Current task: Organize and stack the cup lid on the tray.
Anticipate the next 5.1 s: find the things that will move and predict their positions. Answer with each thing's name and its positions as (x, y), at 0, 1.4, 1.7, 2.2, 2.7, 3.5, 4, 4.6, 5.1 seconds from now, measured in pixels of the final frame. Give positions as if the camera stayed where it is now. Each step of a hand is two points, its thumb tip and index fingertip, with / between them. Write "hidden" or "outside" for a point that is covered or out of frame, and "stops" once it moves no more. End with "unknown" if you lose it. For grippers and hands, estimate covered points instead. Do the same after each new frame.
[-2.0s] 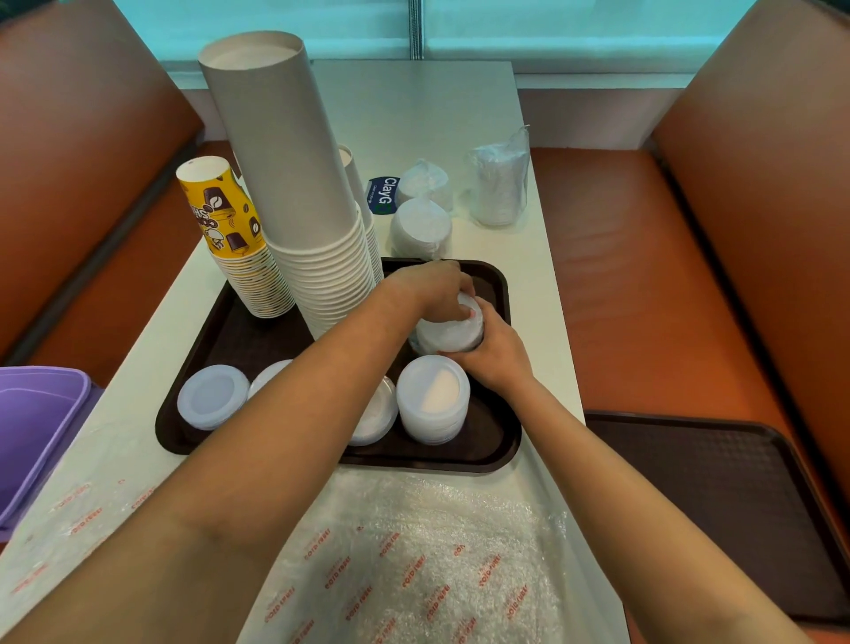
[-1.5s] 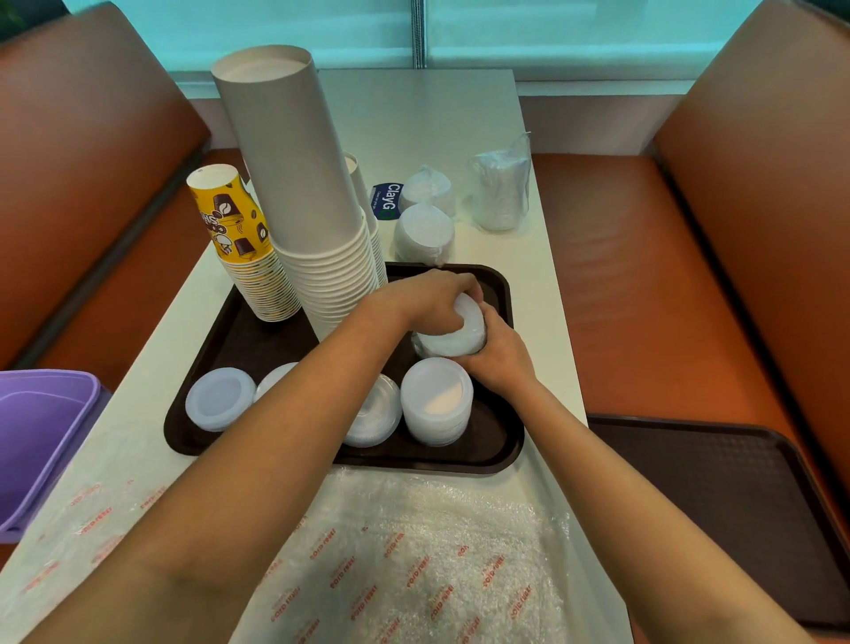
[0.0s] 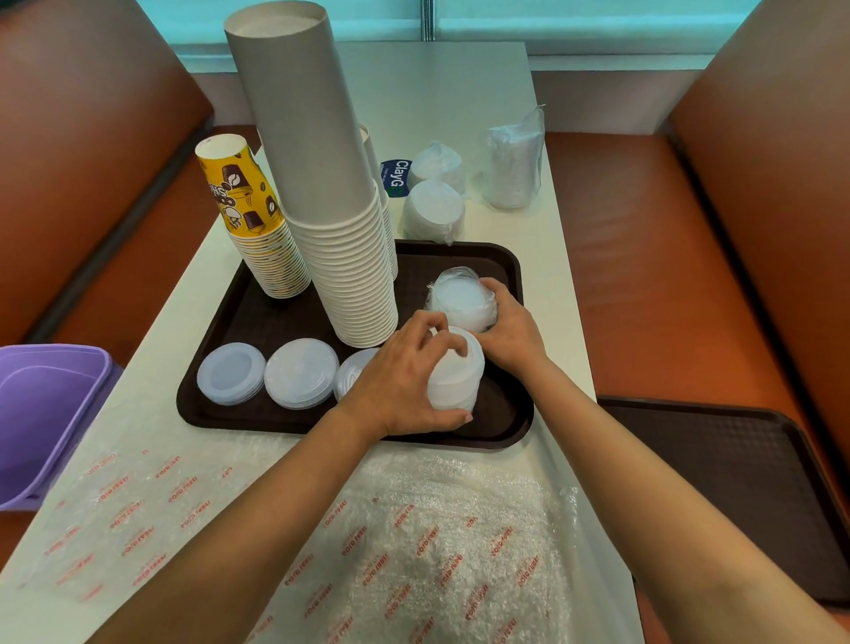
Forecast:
clear plastic lid sleeve: (461, 301) (477, 307) (469, 315) (462, 310) (514, 262) (490, 345) (518, 365) (574, 371) (565, 382)
translucent cup lid: hidden hidden hidden (468, 292) (508, 236) (462, 359) (482, 368) (427, 293) (444, 384)
left hand: (470, 417)/(468, 347) (493, 290)/(493, 270) (471, 298)/(469, 271) (478, 317)/(461, 272) (529, 251)/(487, 203) (496, 365)/(484, 277) (526, 345)/(497, 298) (435, 277)/(443, 259) (452, 424)/(458, 366)
right hand: (446, 331)/(477, 281) (446, 329)/(475, 280) (440, 334)/(470, 286) (438, 328)/(473, 284) (534, 227)/(513, 225) (517, 304)/(472, 299) (559, 365)/(489, 307) (611, 372)/(582, 308) (602, 380)/(576, 319)

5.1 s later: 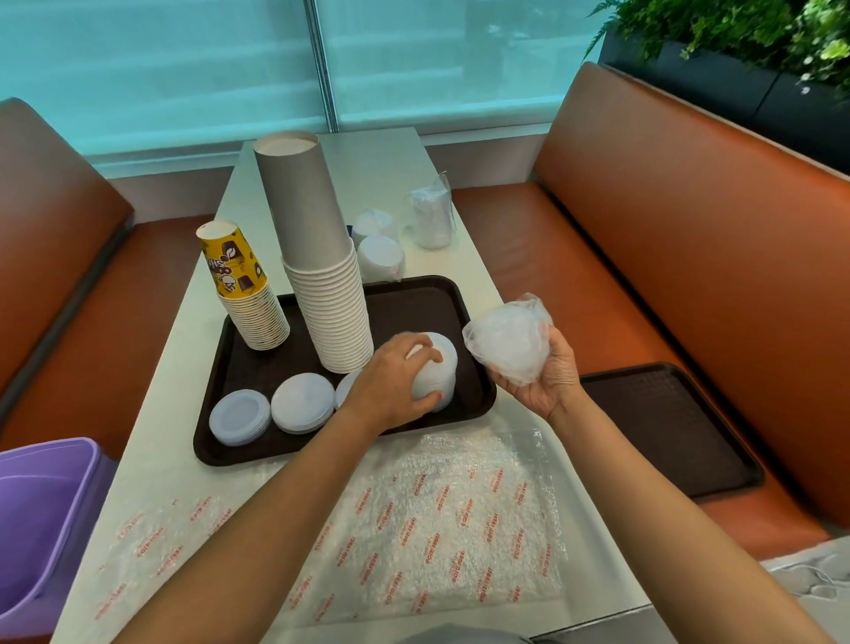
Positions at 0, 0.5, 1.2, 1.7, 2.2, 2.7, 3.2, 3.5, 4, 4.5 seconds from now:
clear plastic lid sleeve: (510, 340) (517, 342) (520, 343) (512, 343) (504, 350) (512, 348) (523, 339) (527, 344) (528, 353) (531, 354)
translucent cup lid: hidden hidden hidden hidden (502, 354) (503, 349) (444, 294) (422, 302) (438, 348) (441, 352)
left hand: (441, 396)/(435, 355) (454, 389)/(456, 325) (517, 356)/(519, 296) (515, 361)/(512, 295) (499, 366)/(515, 312) (502, 350)/(506, 314) (438, 291)/(439, 276) (412, 305)/(414, 283) (444, 380)/(440, 351) (454, 384)/(455, 324)
right hand: (530, 325)/(506, 302) (533, 324)/(505, 308) (535, 295)/(485, 311) (521, 307)/(485, 316) (497, 308)/(471, 318) (500, 319)/(471, 318) (532, 301)/(496, 313) (538, 308)/(506, 318) (539, 324)/(512, 326) (541, 324)/(513, 326)

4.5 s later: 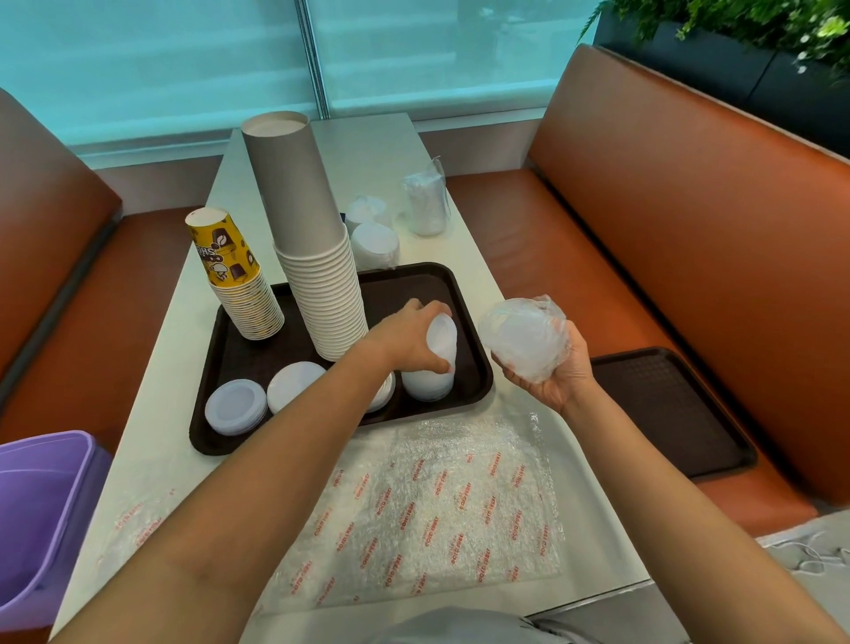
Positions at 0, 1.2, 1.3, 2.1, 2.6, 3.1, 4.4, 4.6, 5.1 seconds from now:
clear plastic lid sleeve: (527, 337) (514, 343) (509, 349) (505, 335) (503, 321) (519, 317) (515, 320) (509, 325) (499, 326)
translucent cup lid: (437, 337) (419, 329) (419, 329) (419, 329) (419, 329) (419, 329) hidden hidden hidden
translucent cup lid: hidden hidden hidden (499, 331) (496, 321) (428, 263) (433, 331) stops
translucent cup lid: hidden hidden hidden hidden hidden (520, 322) (515, 323) (508, 328) (498, 328)
left hand: (451, 369)/(451, 309) (511, 359)/(506, 302) (506, 361)/(504, 304) (498, 338)/(502, 300) (492, 322)/(489, 285) (422, 264)/(419, 249) (475, 298)/(472, 278) (499, 320)/(503, 298) (493, 328)/(496, 286)
right hand: (537, 307)/(509, 310) (520, 301)/(480, 310) (511, 308)/(476, 313) (507, 294)/(475, 302) (510, 294)/(478, 288) (534, 304)/(506, 295) (533, 299)/(496, 291) (514, 298)/(482, 293) (504, 304)/(474, 299)

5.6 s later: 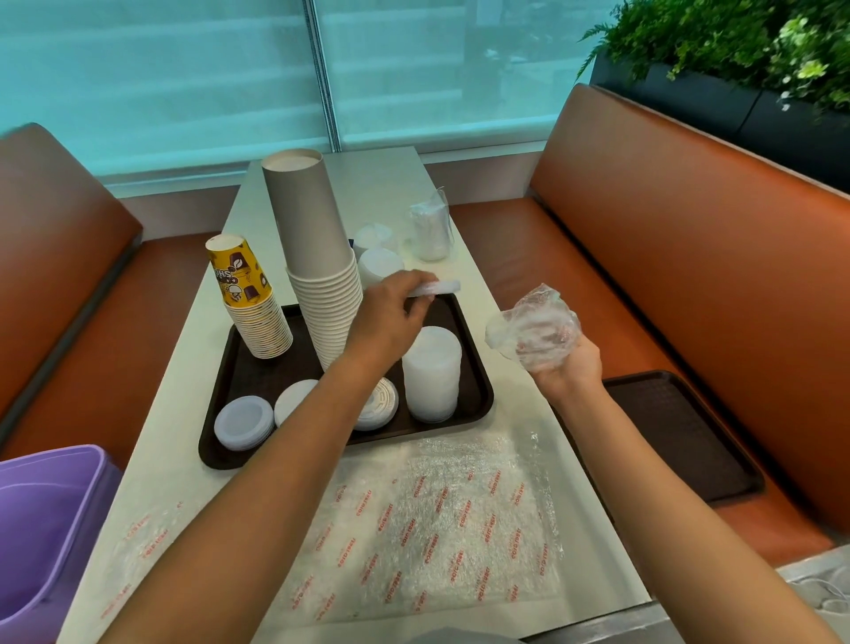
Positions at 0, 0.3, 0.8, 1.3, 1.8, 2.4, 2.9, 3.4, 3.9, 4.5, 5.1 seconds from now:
clear plastic lid sleeve: (537, 329) (533, 333) (530, 335) (500, 310) (449, 390) (463, 469) (519, 640) (440, 571) (376, 500) (378, 511) (363, 472)
translucent cup lid: (433, 288) (434, 341) (440, 348) (435, 344) stops
left hand: (427, 298)/(433, 284) (429, 374)/(437, 351) (442, 389)/(456, 323) (482, 302)/(478, 308) (410, 351)/(430, 356) (447, 463)/(411, 417) (451, 539)/(471, 537) (427, 527)/(386, 462) (270, 469)/(297, 489) (341, 446)/(352, 477) (314, 436)/(341, 442)
right hand: (559, 330)/(541, 314) (556, 335)/(537, 318) (550, 326)/(533, 315) (512, 292)/(498, 291) (486, 370)/(486, 376) (514, 431)/(515, 432) (501, 545)/(498, 554) (442, 466)/(438, 501) (444, 480)/(429, 483) (437, 437)/(422, 493) (484, 408)/(441, 459)

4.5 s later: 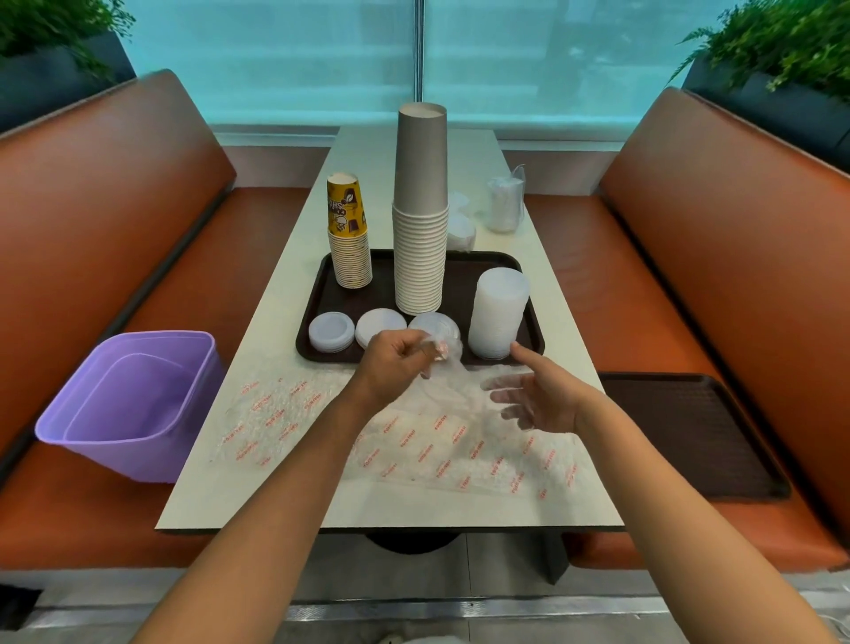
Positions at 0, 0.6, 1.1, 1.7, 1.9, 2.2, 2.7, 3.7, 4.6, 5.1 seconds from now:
clear plastic lid sleeve: (465, 376) (457, 346) (479, 371) (462, 394) (466, 405) (478, 417) (458, 415) (482, 431) stops
tall stack of translucent lids: (497, 313) (497, 313) (497, 313) (497, 313) (497, 313) (497, 313) (497, 313) (497, 313) (476, 253) (461, 232)
translucent cup lid: (502, 284) (502, 284) (502, 284) (502, 284) (502, 284) (502, 284) (502, 284) (502, 284) (476, 237) (468, 217)
left hand: (432, 338)/(441, 358) (413, 326)/(435, 332) (405, 340)/(422, 361) (367, 356)/(385, 386) (396, 364)/(382, 385) (432, 382)/(435, 367) (450, 439)/(421, 386) (464, 344)/(460, 307) (488, 255)/(484, 226) (512, 242)/(506, 220)
right hand: (503, 355)/(484, 394) (546, 339)/(500, 377) (538, 359)/(533, 369) (547, 386)/(535, 393) (547, 390)/(539, 400) (545, 373)/(549, 358) (474, 433)/(473, 402) (499, 379)/(524, 348) (467, 278)/(479, 267) (496, 229)/(494, 222)

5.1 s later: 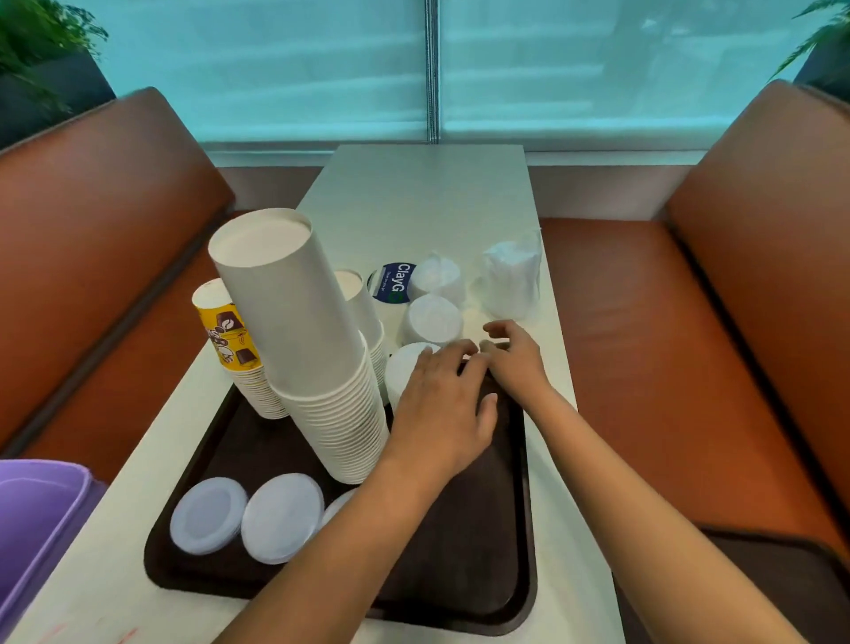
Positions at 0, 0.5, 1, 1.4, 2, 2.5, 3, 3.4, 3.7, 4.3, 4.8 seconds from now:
tall stack of translucent lids: (409, 374) (393, 372) (423, 387) stops
twisted plastic bag of white lids: (433, 323) (430, 323) (501, 324) (487, 501) (462, 576) (478, 617) (454, 577) (462, 576) (467, 569) (462, 574) (479, 613)
left hand: (488, 402)/(482, 363) (463, 396)/(453, 355) (507, 413)/(494, 376) (458, 470)/(472, 473) (447, 565)/(426, 505) (477, 507)/(473, 495) (441, 532)/(437, 475) (458, 531)/(456, 491) (445, 511)/(455, 482) (428, 469)/(426, 476) (511, 548)/(526, 494)
right hand: (482, 342)/(483, 326) (425, 329)/(447, 318) (494, 344)/(526, 299) (485, 531)/(483, 478) (554, 467)/(517, 455) (512, 542)/(497, 443) (472, 540)/(473, 514) (471, 519)/(471, 527) (508, 518)/(497, 529) (564, 486)/(571, 483) (544, 489)/(533, 492)

